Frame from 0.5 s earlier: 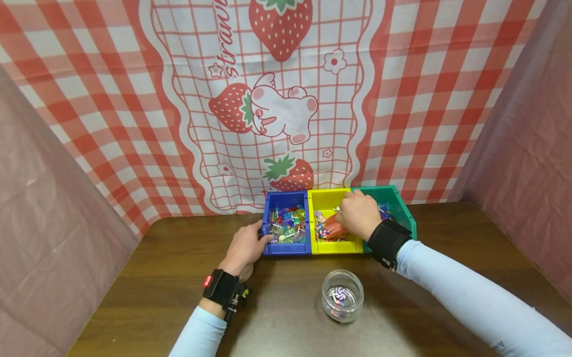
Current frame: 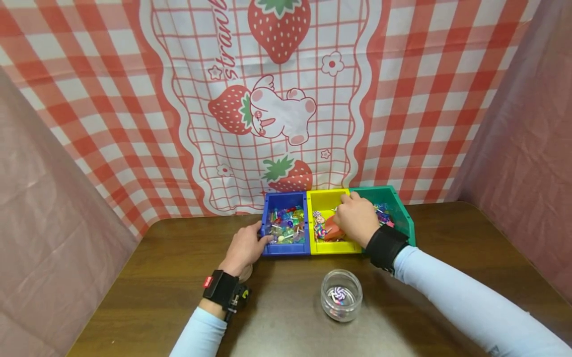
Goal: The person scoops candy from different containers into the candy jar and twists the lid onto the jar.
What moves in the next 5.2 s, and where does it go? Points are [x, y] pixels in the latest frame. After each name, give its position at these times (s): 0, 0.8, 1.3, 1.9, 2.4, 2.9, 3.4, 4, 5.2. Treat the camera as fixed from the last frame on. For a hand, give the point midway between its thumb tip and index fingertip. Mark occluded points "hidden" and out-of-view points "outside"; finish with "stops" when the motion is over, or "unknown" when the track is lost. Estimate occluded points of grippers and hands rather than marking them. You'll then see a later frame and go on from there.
pink plastic scoop: [333, 230] [338, 227] [335, 229] [327, 230] [323, 227] [325, 219] [326, 210] [323, 215] [330, 215]
right hand: [343, 216] [344, 208] [343, 214] [341, 219] [335, 229] [338, 224] [339, 215] [334, 214] [351, 215]

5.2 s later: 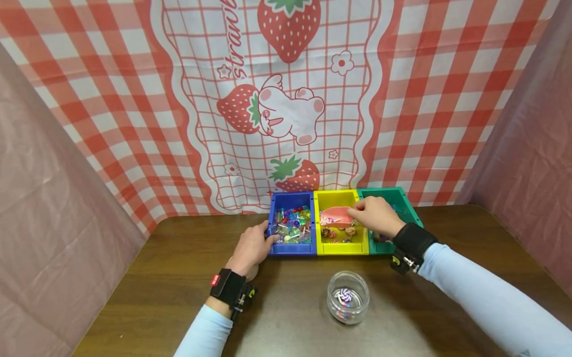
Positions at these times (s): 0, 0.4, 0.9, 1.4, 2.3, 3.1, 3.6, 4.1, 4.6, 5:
pink plastic scoop: [337, 216] [343, 230] [355, 265] [360, 274] [360, 237] [344, 231] [331, 222] [332, 218] [337, 218] [335, 228]
right hand: [359, 216] [365, 228] [376, 256] [382, 265] [378, 235] [354, 218] [342, 214] [349, 210] [355, 212] [348, 219]

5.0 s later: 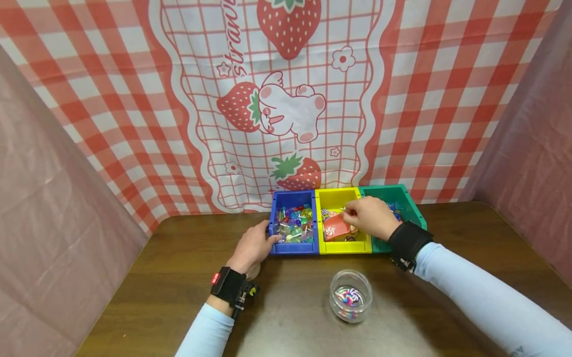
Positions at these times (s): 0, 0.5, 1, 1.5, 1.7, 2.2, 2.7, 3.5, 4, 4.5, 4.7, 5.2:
pink plastic scoop: [337, 226] [337, 226] [340, 221] [346, 227] [341, 231] [341, 230] [336, 224] [338, 219] [345, 223] [362, 263] [366, 270] [369, 272]
right hand: [350, 217] [356, 216] [358, 214] [357, 218] [353, 220] [351, 216] [348, 215] [357, 213] [364, 219] [382, 252] [386, 258] [386, 264]

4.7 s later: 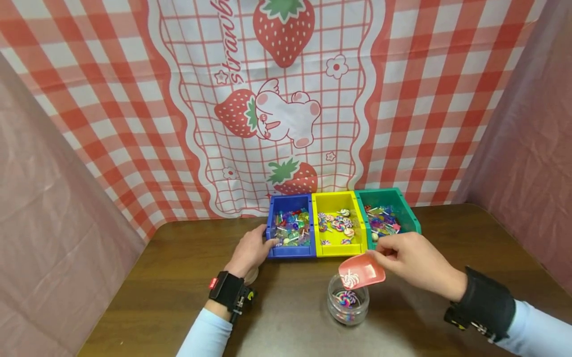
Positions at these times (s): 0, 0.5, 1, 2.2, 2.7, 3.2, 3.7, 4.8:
pink plastic scoop: [362, 271] [364, 272] [357, 256] [300, 233] [297, 228] [297, 227] [294, 224] [291, 217]
right hand: [381, 259] [381, 264] [374, 249] [303, 222] [301, 211] [300, 211] [302, 215] [312, 212]

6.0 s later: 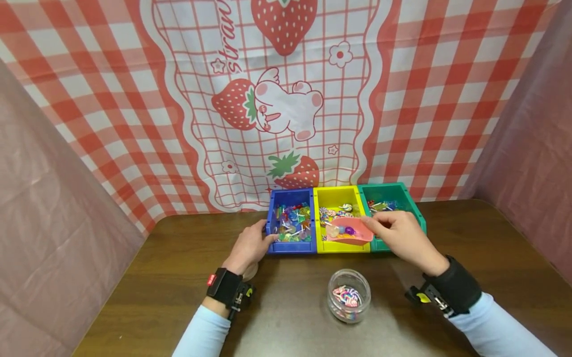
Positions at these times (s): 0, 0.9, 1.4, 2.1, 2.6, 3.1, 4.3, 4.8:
pink plastic scoop: [349, 231] [364, 261] [366, 271] [366, 274] [364, 272] [336, 228] [290, 210] [295, 219]
right hand: [373, 228] [381, 247] [380, 255] [378, 259] [378, 257] [357, 227] [299, 209] [298, 209]

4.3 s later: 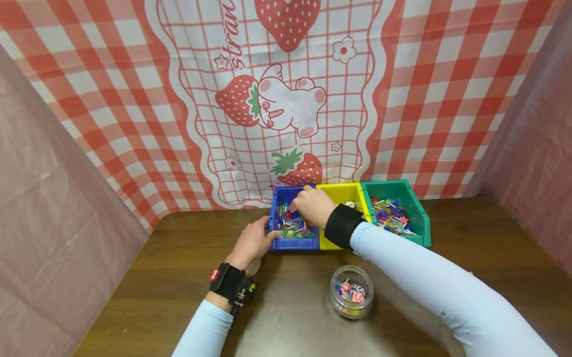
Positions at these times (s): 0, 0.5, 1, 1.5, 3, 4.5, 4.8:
pink plastic scoop: [293, 207] [297, 216] [303, 219] [295, 217] [293, 208] [333, 202] [351, 209]
right hand: [302, 207] [301, 206] [309, 204] [306, 210] [313, 208] [360, 207] [380, 213]

